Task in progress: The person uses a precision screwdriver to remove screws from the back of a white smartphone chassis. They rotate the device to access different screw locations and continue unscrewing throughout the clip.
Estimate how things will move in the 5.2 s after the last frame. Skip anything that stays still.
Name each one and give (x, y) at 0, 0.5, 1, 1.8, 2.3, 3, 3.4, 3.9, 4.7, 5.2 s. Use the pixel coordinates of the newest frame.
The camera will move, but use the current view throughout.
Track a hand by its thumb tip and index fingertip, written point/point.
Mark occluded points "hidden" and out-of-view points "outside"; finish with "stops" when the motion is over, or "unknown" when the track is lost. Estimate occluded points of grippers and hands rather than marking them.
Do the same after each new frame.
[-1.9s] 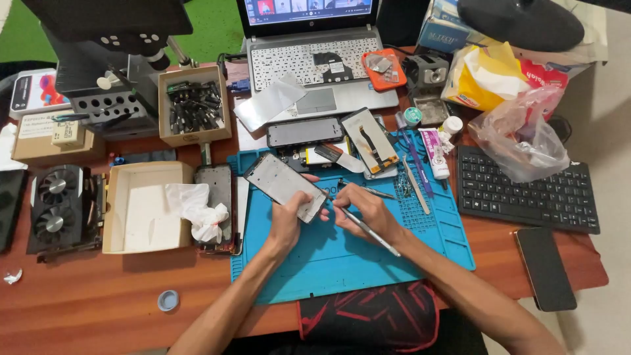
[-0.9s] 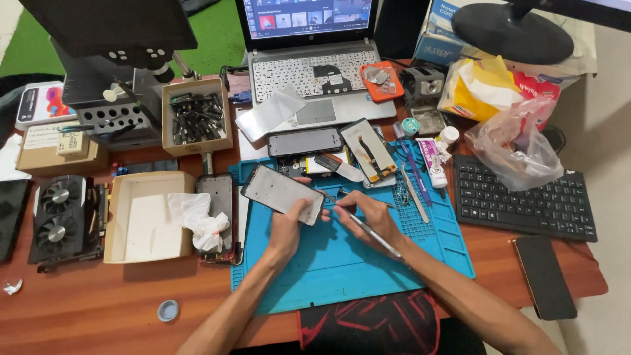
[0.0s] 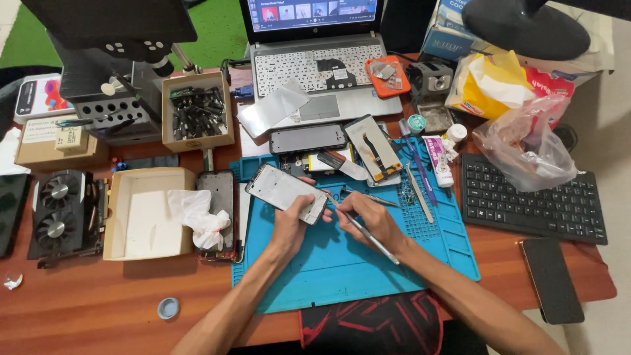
white smartphone chassis: (287, 193) (295, 194) (293, 194) (301, 197) (304, 197) (319, 209) stops
left hand: (313, 198)/(313, 182) (320, 207)/(327, 185) (317, 206)/(324, 186) (323, 212)/(332, 189) (325, 213)/(335, 192) (346, 229)/(348, 221) (346, 230)/(347, 221) (334, 210)/(339, 207) (325, 194)/(327, 197) (331, 203)/(329, 197)
right hand: (336, 212)/(342, 214) (332, 213)/(338, 212) (335, 221)/(342, 219) (333, 212)/(338, 213) (332, 209)/(335, 208) (336, 202)/(339, 200) stops

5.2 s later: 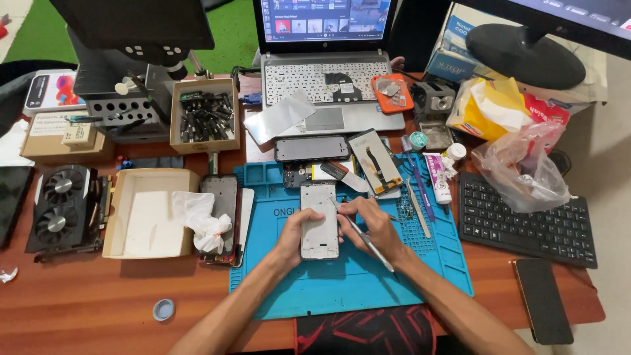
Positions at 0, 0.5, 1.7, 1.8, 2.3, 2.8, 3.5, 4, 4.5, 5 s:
left hand: (333, 214)/(331, 207) (331, 219)/(337, 207) (304, 193)/(345, 211) (302, 196)/(343, 208) (297, 194)/(335, 192) (293, 193)/(343, 199) (301, 192)/(344, 202) stops
right hand: (338, 217)/(341, 213) (351, 209)/(352, 203) (344, 209)/(346, 209) (342, 211)/(345, 212) (340, 213)/(344, 213) (342, 209)/(345, 210) (346, 205)/(349, 205) (347, 203)/(350, 205) (343, 212)/(347, 212) (340, 214)/(345, 214)

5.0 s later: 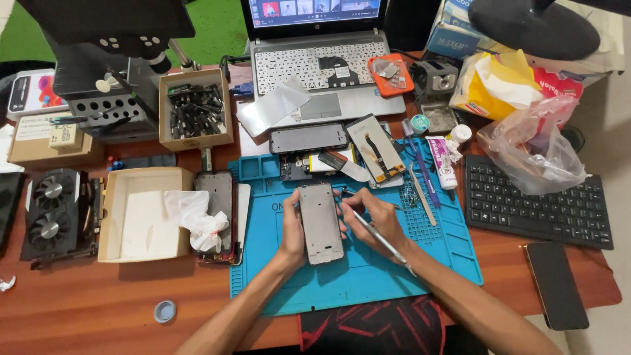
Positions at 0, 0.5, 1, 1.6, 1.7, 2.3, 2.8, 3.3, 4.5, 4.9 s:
silver precision screwdriver tool: (376, 235) (366, 236) (361, 239) (362, 240) (361, 241) (361, 237) (362, 238) (357, 236) (357, 239) (356, 241)
left hand: (296, 189)/(340, 192) (300, 190)/(333, 186) (304, 193)/(339, 199) (304, 196)/(338, 200) (300, 195)/(337, 196) (304, 194)/(336, 202) (298, 193)/(334, 193) (293, 194)/(328, 183) (290, 194)/(332, 191) (289, 194)/(331, 192)

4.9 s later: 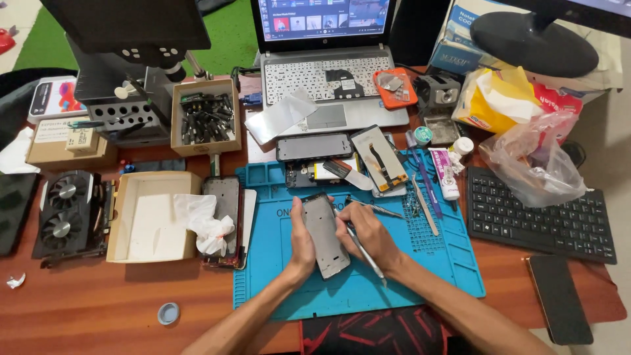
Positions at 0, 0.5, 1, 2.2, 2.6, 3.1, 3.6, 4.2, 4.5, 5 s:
silver precision screwdriver tool: (359, 247) (358, 244) (374, 220) (378, 224) (391, 228) (392, 224) (387, 219) (392, 222) stops
left hand: (295, 200)/(335, 198) (294, 196)/(339, 196) (299, 197)/(344, 202) (306, 194)/(349, 194) (303, 194)/(352, 196) (302, 193)/(347, 200) (315, 198)/(353, 219) (314, 193)/(351, 232) (309, 191)/(348, 220) (306, 191)/(347, 202)
right hand: (336, 219)/(340, 220) (334, 218)/(338, 217) (353, 197)/(347, 195) (356, 194)/(353, 195) (375, 186)/(360, 195) (357, 200)/(354, 194) (349, 203)/(344, 206) (362, 192)/(350, 199) (360, 200)/(358, 191) (356, 209)/(358, 207)

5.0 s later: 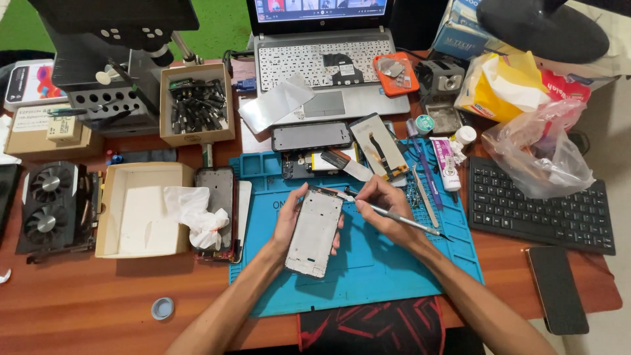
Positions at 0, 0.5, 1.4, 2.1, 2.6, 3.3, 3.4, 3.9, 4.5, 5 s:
silver precision screwdriver tool: (393, 216) (392, 213) (395, 217) (398, 216) (399, 216) (402, 208) (405, 208) (404, 209) (395, 210) (392, 211)

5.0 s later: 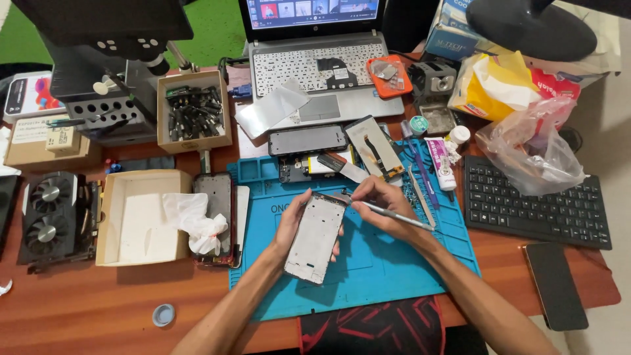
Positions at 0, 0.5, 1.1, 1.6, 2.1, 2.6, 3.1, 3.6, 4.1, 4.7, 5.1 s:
white smartphone chassis: (315, 239) (312, 237) (314, 238) (317, 243) (320, 249) (322, 252) (319, 251) (318, 253) (317, 251) (325, 252) (325, 253)
silver precision screwdriver tool: (388, 213) (392, 220) (392, 220) (389, 221) (385, 217) (385, 218) (385, 215) (394, 208) (391, 212) (381, 219) (373, 223)
left hand: (307, 190)/(347, 206) (306, 190)/(345, 206) (309, 192)/(346, 206) (314, 195)/(350, 212) (321, 200)/(356, 223) (324, 201)/(359, 227) (311, 193)/(359, 235) (304, 188)/(360, 240) (300, 187)/(358, 234) (314, 193)/(358, 236) (317, 200)/(356, 237)
right hand: (354, 205)/(355, 199) (354, 210)/(356, 206) (353, 210)/(358, 209) (351, 210)/(354, 211) (347, 210)/(349, 208) (348, 211)/(348, 210) (344, 215)/(343, 211) (363, 188)/(349, 191) (350, 206)/(348, 209) (344, 206)/(345, 211) (341, 212)/(343, 213)

